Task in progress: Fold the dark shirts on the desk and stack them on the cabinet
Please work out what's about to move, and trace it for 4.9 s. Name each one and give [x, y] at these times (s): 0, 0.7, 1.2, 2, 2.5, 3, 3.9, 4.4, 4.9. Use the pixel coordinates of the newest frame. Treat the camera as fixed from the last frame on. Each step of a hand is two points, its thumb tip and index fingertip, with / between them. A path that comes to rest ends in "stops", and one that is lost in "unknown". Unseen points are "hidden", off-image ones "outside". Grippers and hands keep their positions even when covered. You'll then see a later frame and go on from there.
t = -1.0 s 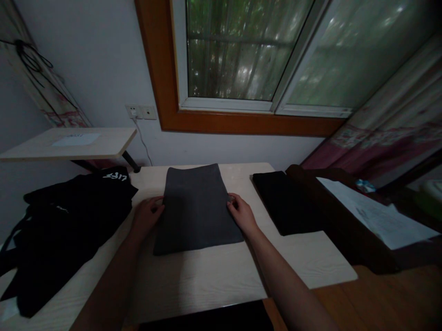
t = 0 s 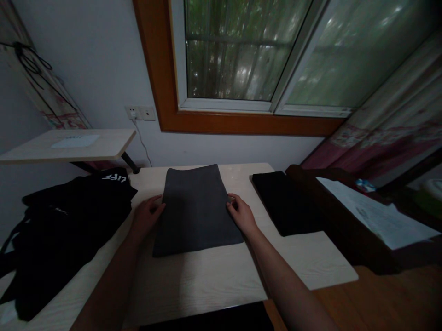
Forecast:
dark gray folded shirt: [196, 209] [197, 211] [195, 233] [195, 233] [196, 233] [190, 203] [193, 227] stops
left hand: [164, 205]/[162, 196] [171, 212]/[165, 195] [164, 230]/[157, 210] [170, 217]/[160, 200] [173, 216]/[161, 198] [165, 183]/[155, 165] [160, 235]/[144, 214] [167, 217]/[155, 201] [168, 226]/[154, 206]
right hand: [229, 204]/[228, 195] [229, 206]/[228, 197] [232, 225]/[228, 202] [223, 216]/[225, 197] [227, 218]/[222, 204] [226, 184]/[223, 177] [231, 222]/[230, 202] [225, 210]/[226, 197] [225, 216]/[223, 202]

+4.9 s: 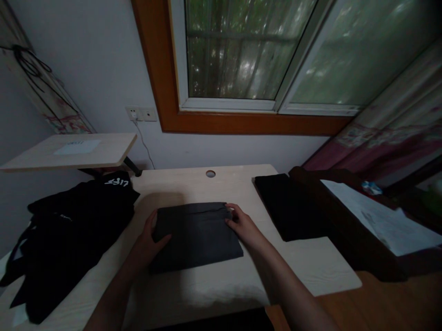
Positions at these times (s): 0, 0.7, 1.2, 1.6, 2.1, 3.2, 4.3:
left hand: [171, 233]/[156, 211] [168, 232]/[161, 205] [168, 218]/[167, 214] [165, 214]/[164, 212] [171, 218]/[176, 207] [148, 220]/[149, 208] [155, 223]/[159, 212]
right hand: [227, 221]/[225, 207] [232, 221]/[232, 214] [224, 213]/[227, 209] [224, 210]/[223, 206] [222, 212]/[214, 202] [239, 215]/[233, 206] [235, 223]/[229, 208]

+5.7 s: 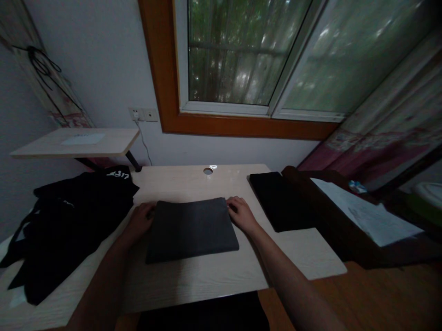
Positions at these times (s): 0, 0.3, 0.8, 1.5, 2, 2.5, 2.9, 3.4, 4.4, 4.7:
dark gray folded shirt: [192, 229] [192, 229] [192, 229] [191, 224] [190, 215] stops
left hand: [157, 214]/[159, 209] [159, 214]/[158, 209] [157, 215]/[159, 204] [155, 206]/[155, 199] [169, 195]/[173, 188] [180, 205]/[181, 195] [175, 203]/[177, 196] [167, 202]/[171, 195] stops
right hand: [228, 207]/[224, 206] [228, 207]/[224, 205] [228, 207]/[225, 206] [227, 202]/[225, 201] [215, 190]/[209, 182] [196, 203]/[196, 190] [203, 202]/[202, 190] [211, 204]/[210, 190] stops

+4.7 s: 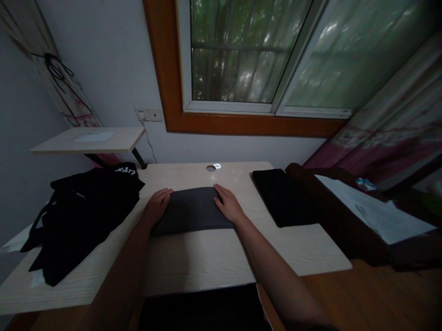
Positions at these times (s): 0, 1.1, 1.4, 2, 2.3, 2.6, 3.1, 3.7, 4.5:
left hand: [169, 196]/[174, 192] [169, 195]/[174, 193] [169, 195]/[174, 193] [163, 194]/[168, 192] [163, 194]/[163, 188] [168, 198]/[166, 188] [168, 198]/[168, 189] [173, 209]/[176, 201] [156, 205]/[167, 198]
right hand: [215, 198]/[213, 186] [215, 199]/[214, 186] [215, 199]/[213, 187] [220, 196]/[217, 186] [220, 194]/[218, 186] [219, 195]/[218, 186] [219, 195]/[218, 187] [220, 192]/[218, 187] [224, 206]/[226, 206]

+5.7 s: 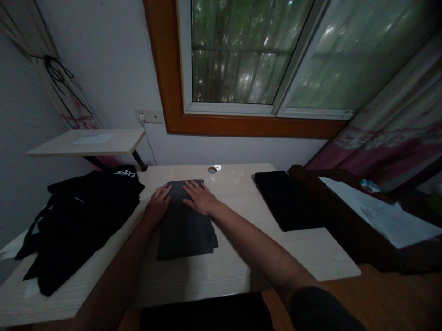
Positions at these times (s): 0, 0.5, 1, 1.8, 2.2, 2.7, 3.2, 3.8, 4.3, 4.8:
dark gray folded shirt: [186, 220] [187, 219] [187, 218] [212, 235] [210, 231] [241, 216] [289, 191] [290, 197] [293, 198] [294, 198]
left hand: [169, 195]/[172, 186] [169, 195]/[170, 185] [164, 193]/[161, 186] [200, 208]/[182, 188] [196, 204]/[181, 187] [191, 203]/[182, 189] [192, 204]/[187, 192] [193, 205]/[192, 196] [192, 206]/[193, 198] [193, 206]/[195, 199]
right hand: [183, 202]/[182, 187] [205, 195]/[205, 187] [201, 219]/[206, 200] [222, 219]/[220, 217] [221, 211]/[218, 210] [246, 203]/[244, 195] [291, 175]/[285, 170] [303, 192]/[299, 187] [308, 196]/[303, 189] [302, 183]/[303, 176]

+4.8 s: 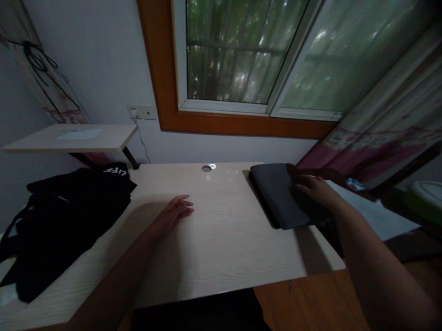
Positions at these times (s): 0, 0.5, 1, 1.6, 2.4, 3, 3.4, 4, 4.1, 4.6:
black shirt with white lettering: [93, 197] [93, 197] [93, 197] [93, 197] [93, 197] [93, 197] [93, 197] [93, 197] [94, 199] [133, 203]
left hand: [186, 205]/[188, 198] [187, 207]/[191, 201] [186, 208]/[191, 202] [187, 208]/[191, 202] [188, 208]/[192, 203] [187, 209]/[192, 203] [182, 205]/[186, 202] [118, 195]/[98, 188] [120, 198]/[105, 188] [170, 208]/[175, 207]
right hand: [293, 182]/[294, 175] [252, 176]/[254, 168] [256, 180]/[258, 170] [274, 205]/[273, 192] [259, 173]/[261, 167] [252, 178]/[253, 168] [231, 190]/[227, 179] [217, 204]/[212, 195] stops

